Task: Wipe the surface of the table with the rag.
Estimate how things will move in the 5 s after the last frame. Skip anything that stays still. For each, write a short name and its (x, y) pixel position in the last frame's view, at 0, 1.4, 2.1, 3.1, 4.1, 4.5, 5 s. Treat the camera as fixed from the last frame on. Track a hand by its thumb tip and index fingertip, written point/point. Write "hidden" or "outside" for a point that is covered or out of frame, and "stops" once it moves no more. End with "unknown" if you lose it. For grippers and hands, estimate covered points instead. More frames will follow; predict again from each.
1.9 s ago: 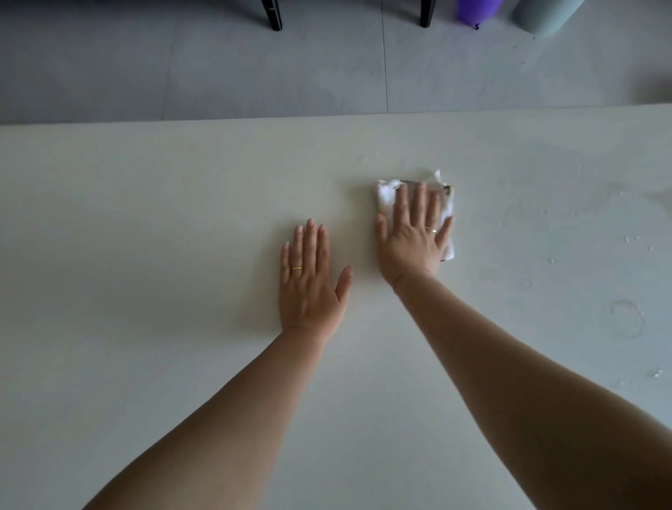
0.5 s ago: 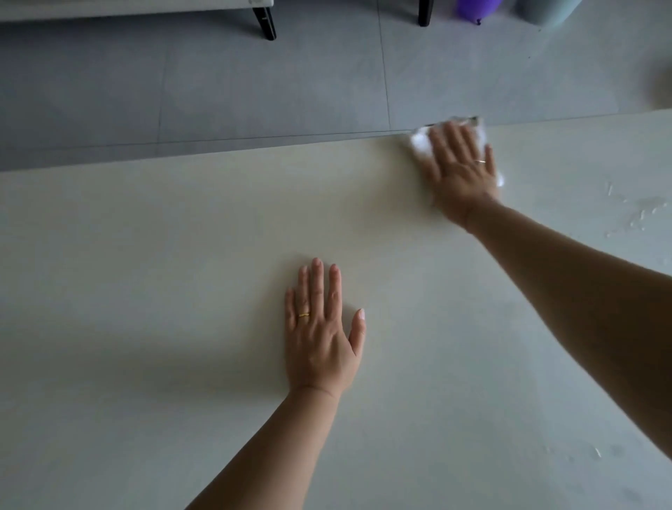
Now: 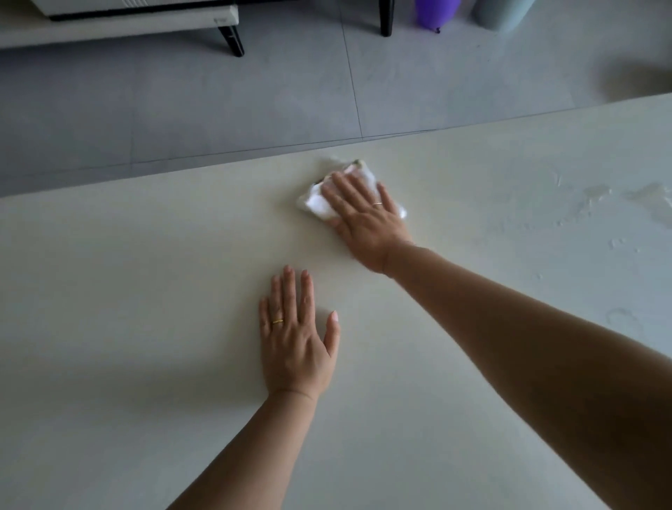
white patterned rag: (351, 200) (548, 279) (556, 352) (665, 460) outside outside outside
left hand: (329, 313)/(301, 274) (450, 358)/(413, 323) (448, 360)/(414, 323) (480, 501)/(437, 452) outside/(441, 506) outside outside
right hand: (335, 214)/(327, 182) (520, 278)/(530, 244) (526, 357)/(537, 314) (634, 469)/(636, 422) outside/(668, 504) outside outside

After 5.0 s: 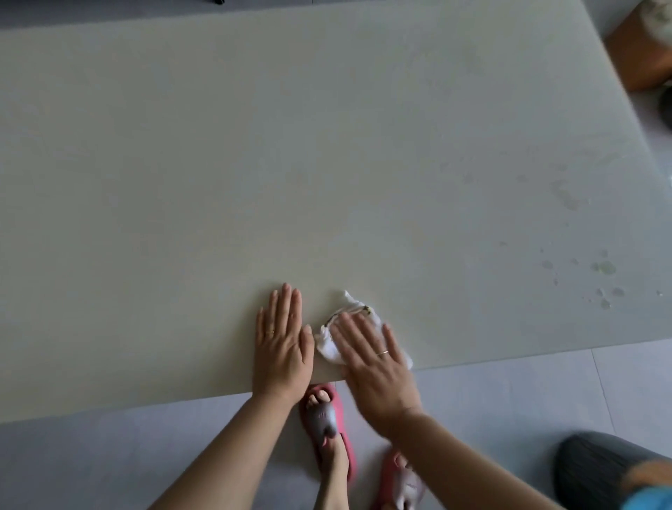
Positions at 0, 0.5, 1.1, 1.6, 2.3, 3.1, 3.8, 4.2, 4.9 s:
white patterned rag: (360, 338) (433, 336) (455, 327) (438, 287) (480, 231) (462, 169) (432, 132) (403, 116) (433, 70)
left hand: (302, 325)/(293, 293) (380, 317)/(356, 281) (378, 319)/(354, 288) (384, 301)/(363, 270) (389, 229)/(368, 203) (396, 174)/(375, 149) (391, 152)/(371, 131) (392, 147)/(371, 134) (378, 91)/(357, 72)
right hand: (349, 369)/(337, 326) (413, 358)/(409, 319) (436, 348)/(432, 310) (415, 301)/(415, 267) (464, 240)/(462, 212) (439, 171)/(453, 144) (417, 142)/(412, 120) (386, 125)/(386, 99) (418, 75)/(417, 54)

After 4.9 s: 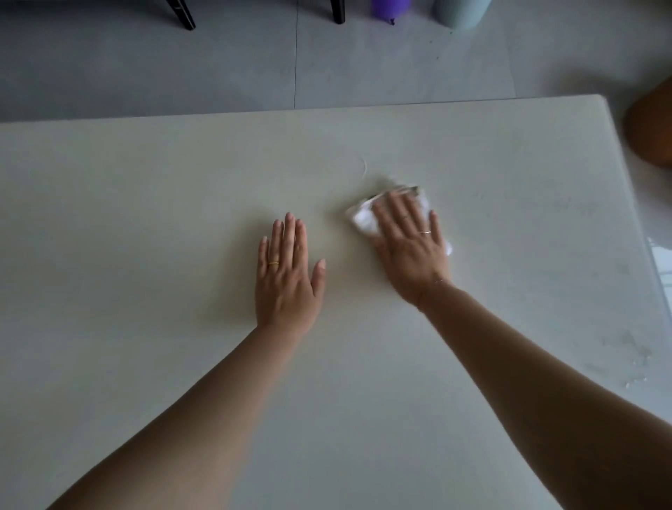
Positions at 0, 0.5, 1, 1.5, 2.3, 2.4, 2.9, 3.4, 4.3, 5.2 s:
white patterned rag: (399, 224) (354, 201) (341, 173) (301, 144) (392, 241) (392, 273) (408, 315) (454, 328) (434, 215) (427, 162)
left hand: (319, 260)/(296, 223) (322, 257)/(296, 226) (321, 258)/(297, 225) (319, 220)/(293, 191) (325, 256)/(296, 219) (333, 289)/(303, 257) (345, 338)/(314, 291) (350, 336)/(325, 291) (379, 242)/(355, 210) (381, 246)/(354, 212)
right hand: (378, 232)/(380, 198) (334, 213)/(331, 179) (323, 182)/(318, 151) (279, 161)/(274, 127) (367, 255)/(373, 215) (374, 285)/(371, 246) (434, 325)/(419, 326) (467, 330)/(484, 294) (399, 208)/(409, 174) (394, 159)/(403, 126)

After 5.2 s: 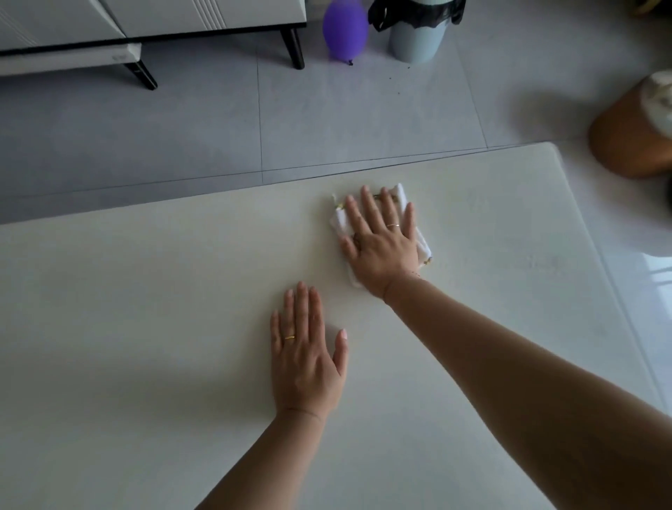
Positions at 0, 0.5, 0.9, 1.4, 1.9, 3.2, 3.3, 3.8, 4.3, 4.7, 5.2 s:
white patterned rag: (379, 232) (426, 301) (490, 358) (482, 434) outside outside outside outside outside outside outside
left hand: (338, 329)/(309, 293) (338, 330)/(308, 293) (360, 381)/(327, 336) (378, 467)/(346, 416) (380, 483)/(348, 426) outside outside outside outside outside outside/(496, 483)
right hand: (344, 234)/(350, 197) (390, 294)/(408, 255) (454, 338)/(483, 303) (443, 420)/(465, 376) (478, 493)/(502, 448) outside outside outside outside outside outside

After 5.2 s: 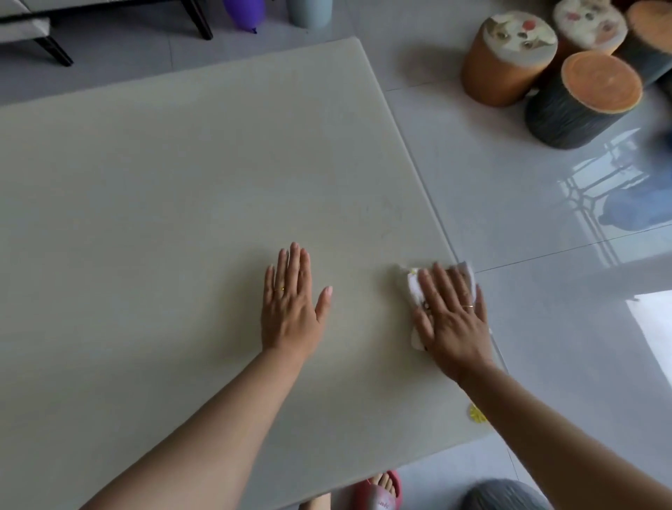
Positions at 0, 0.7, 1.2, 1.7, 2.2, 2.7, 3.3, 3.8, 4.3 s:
white patterned rag: (445, 305) (375, 254) (353, 218) (342, 188) (332, 159) (314, 134) (310, 96) (288, 80) (364, 87)
left hand: (326, 286)/(300, 253) (319, 262)/(298, 232) (317, 258)/(297, 231) (292, 195)/(270, 170) (287, 174)/(271, 153) (279, 150)/(263, 134) stops
right hand: (418, 308)/(424, 270) (347, 254)/(362, 219) (330, 224)/(338, 188) (318, 193)/(323, 160) (309, 165)/(309, 133) (291, 142)/(288, 113) (290, 100)/(287, 75) (268, 82)/(263, 61) (343, 86)/(351, 62)

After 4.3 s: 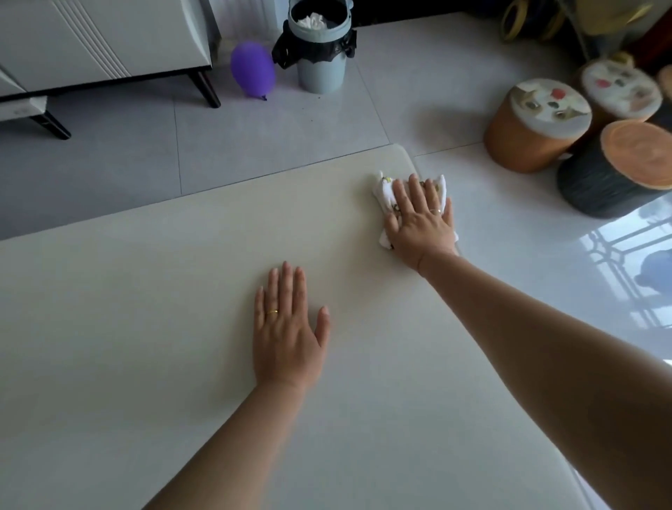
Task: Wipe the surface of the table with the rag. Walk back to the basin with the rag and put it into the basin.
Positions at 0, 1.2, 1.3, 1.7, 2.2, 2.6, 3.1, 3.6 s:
white patterned rag: (417, 210) outside outside outside hidden hidden hidden outside
left hand: (320, 307)/(294, 272) outside outside outside unknown
right hand: (391, 211)/(399, 179) outside outside outside unknown

